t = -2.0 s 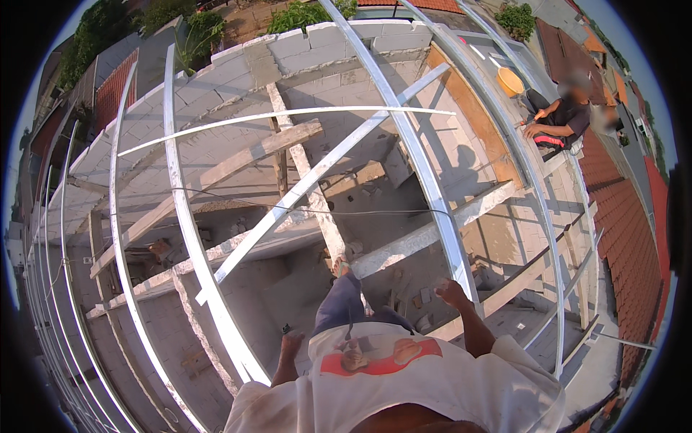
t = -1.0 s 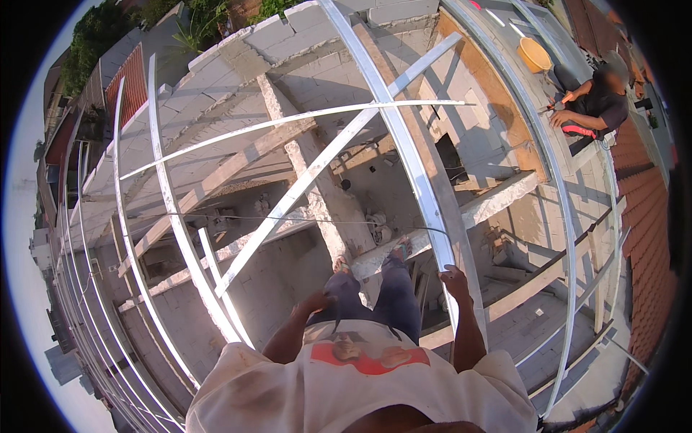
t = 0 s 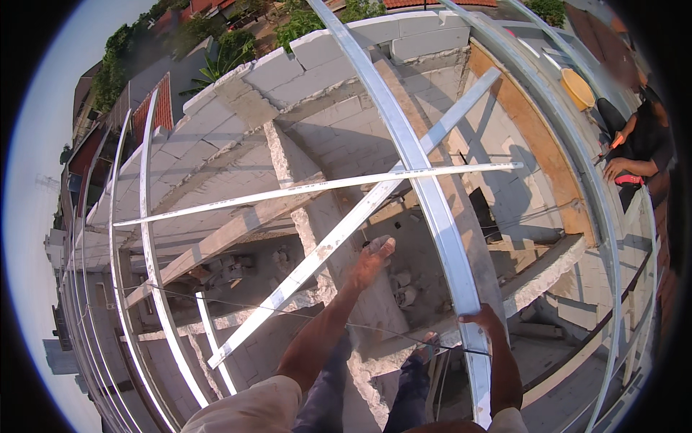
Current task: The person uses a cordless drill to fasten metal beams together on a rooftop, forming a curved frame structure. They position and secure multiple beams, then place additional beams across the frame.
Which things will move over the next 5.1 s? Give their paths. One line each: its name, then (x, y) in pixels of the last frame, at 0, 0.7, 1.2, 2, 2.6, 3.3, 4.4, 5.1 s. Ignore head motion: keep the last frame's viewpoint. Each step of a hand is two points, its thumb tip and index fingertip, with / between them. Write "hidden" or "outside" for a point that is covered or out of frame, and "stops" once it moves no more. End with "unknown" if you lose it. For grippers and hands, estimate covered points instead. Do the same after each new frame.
long silver metal channel beam: (471, 325) (452, 340) (416, 331) (410, 325) (410, 323) (404, 327) (413, 349) (420, 381)
left hand: (390, 244)/(390, 238) (414, 242)/(423, 254) (374, 250)/(388, 255) (372, 254)/(394, 253) (371, 253)/(391, 253) (364, 252)/(387, 261) (366, 241)/(374, 248) (384, 270)/(374, 266)
right hand: (460, 320)/(462, 308) (438, 335)/(444, 324) (407, 340)/(422, 334) (404, 341)/(424, 335) (403, 341)/(424, 335) (395, 339)/(413, 332) (391, 326)/(399, 320) (410, 368)/(425, 358)

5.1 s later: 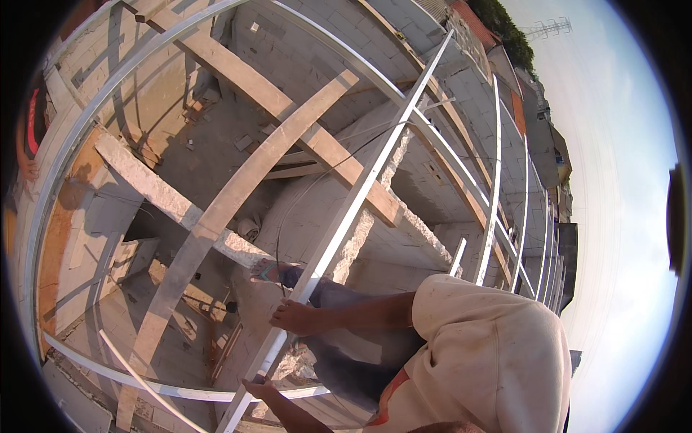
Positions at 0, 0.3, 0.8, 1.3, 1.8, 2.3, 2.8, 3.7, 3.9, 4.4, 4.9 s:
long silver metal channel beam: (297, 298) (310, 283) (314, 277) (311, 278) (292, 287) (309, 257) (301, 263) (324, 203) (327, 194) stops
left hand: (242, 376)/(244, 376) (269, 355)/(255, 359) (267, 370)/(253, 369) (252, 363)/(259, 362) (257, 362)/(246, 363) (265, 346)/(244, 352) (263, 354)/(244, 359) (316, 264)/(299, 244) (326, 237)/(311, 219) (308, 236)/(300, 223) (325, 201)/(312, 191)
right hand: (291, 328)/(275, 323) (342, 228)/(352, 211) (335, 227)/(349, 226) (334, 224)/(352, 223) (327, 208)/(343, 208) (330, 203)/(346, 202) (324, 206)/(340, 207) (312, 213)/(320, 220) (348, 236)/(349, 235) (472, 273)/(487, 268) (467, 278)/(478, 279)

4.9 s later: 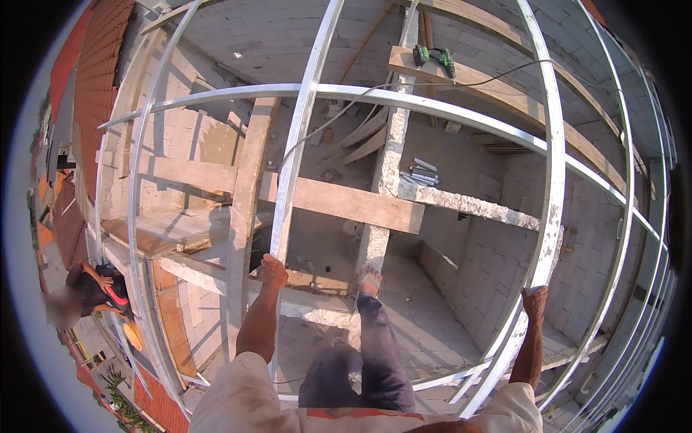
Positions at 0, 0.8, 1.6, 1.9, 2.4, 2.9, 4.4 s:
left hand: (280, 265)/(266, 260) (289, 268)/(276, 258) (278, 257)/(275, 253) (259, 269)/(256, 267) (290, 248)/(267, 223) (308, 247)/(278, 225) (300, 268)/(289, 256)
right hand: (523, 291)/(545, 286) (528, 297)/(544, 293) (510, 295)/(530, 294) (509, 293)/(531, 291) (530, 263)/(541, 261) (534, 258)/(542, 259) (525, 261)/(540, 259)

